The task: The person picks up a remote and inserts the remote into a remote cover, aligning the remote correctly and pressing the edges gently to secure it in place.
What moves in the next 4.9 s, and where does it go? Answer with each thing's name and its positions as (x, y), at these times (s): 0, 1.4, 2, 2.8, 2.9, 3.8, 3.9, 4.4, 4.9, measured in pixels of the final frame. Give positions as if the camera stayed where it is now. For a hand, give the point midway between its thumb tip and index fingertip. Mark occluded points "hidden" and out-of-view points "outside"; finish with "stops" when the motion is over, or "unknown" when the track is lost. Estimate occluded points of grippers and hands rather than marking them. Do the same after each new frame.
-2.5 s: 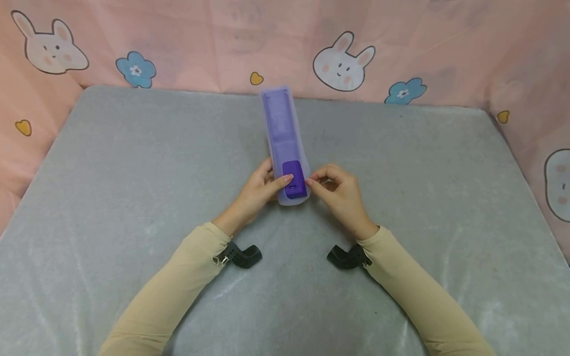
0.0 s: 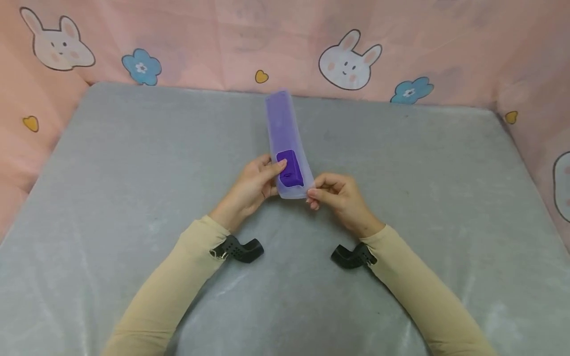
remote control in translucent cover: (288, 145) (312, 146) (316, 148) (313, 153) (313, 153) (305, 163) (305, 164) (302, 167) (297, 165)
left hand: (294, 161) (310, 172) (309, 167) (307, 164) (307, 163) (300, 165) (301, 165) (308, 170) (300, 165)
right hand: (314, 193) (327, 170) (328, 170) (328, 170) (327, 171) (325, 172) (324, 173) (319, 176) (323, 172)

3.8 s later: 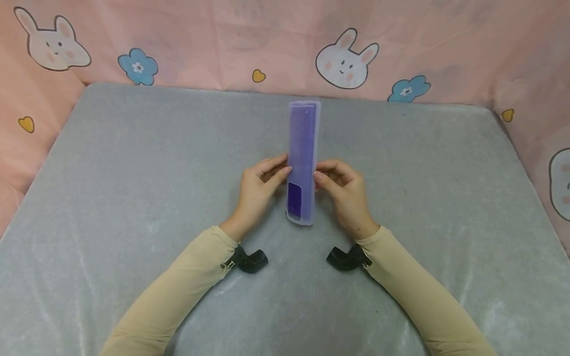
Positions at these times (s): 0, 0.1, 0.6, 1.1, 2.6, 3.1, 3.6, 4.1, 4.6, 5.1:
remote control in translucent cover: (303, 162) (303, 163) (300, 166) (295, 164) (295, 165) (295, 167) stops
left hand: (298, 164) (299, 165) (305, 169) (298, 164) (300, 168) (301, 169) (298, 171) (297, 177) stops
right hand: (323, 171) (322, 172) (316, 175) (321, 171) (313, 180) stops

